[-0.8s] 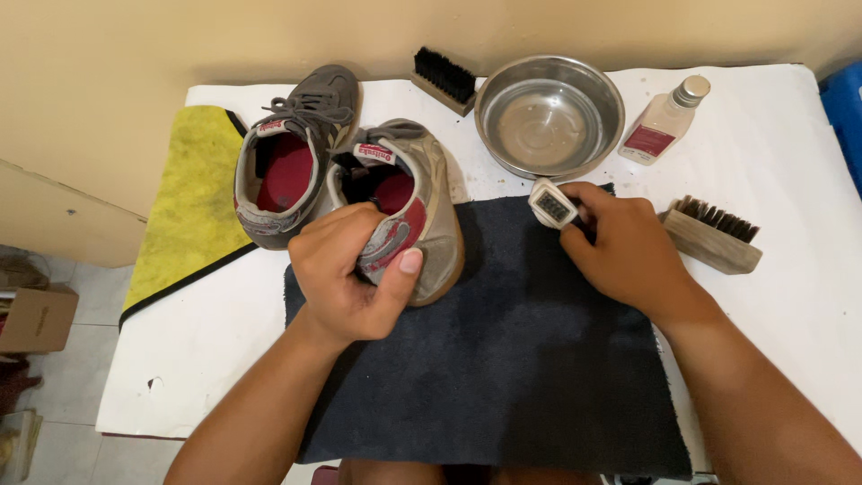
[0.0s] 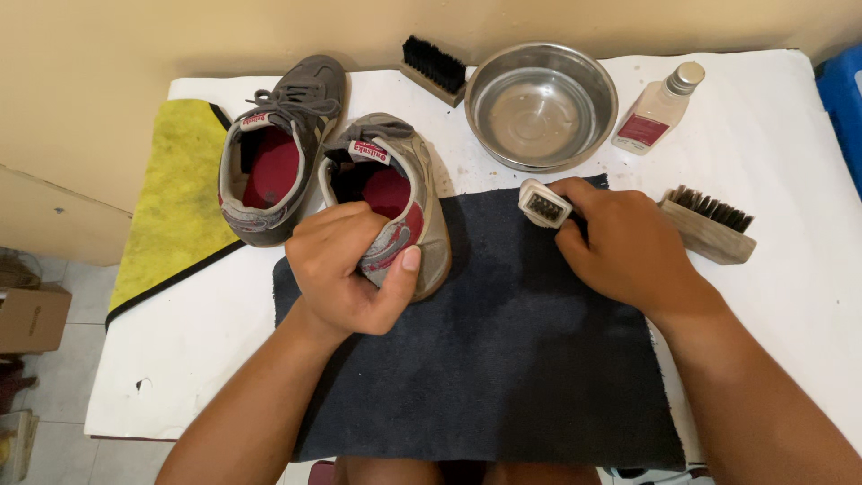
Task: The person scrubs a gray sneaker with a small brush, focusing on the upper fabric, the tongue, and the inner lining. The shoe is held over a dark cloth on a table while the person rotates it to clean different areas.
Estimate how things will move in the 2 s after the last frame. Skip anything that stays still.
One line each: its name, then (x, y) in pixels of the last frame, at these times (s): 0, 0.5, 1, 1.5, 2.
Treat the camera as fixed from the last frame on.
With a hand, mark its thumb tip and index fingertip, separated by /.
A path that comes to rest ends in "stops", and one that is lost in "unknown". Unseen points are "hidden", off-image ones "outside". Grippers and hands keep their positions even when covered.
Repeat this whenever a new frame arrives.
gray sneaker with red insole: (384, 202) (388, 203) (390, 203) (403, 206) (423, 205)
left hand: (414, 246)/(394, 256) (423, 252)/(400, 261) (425, 254)/(405, 258) (446, 259)/(425, 262) (460, 281)/(452, 249)
right hand: (571, 221)/(548, 193) (567, 221)/(555, 195) (528, 249)/(518, 230) (542, 248)/(523, 256) (493, 285)/(495, 240)

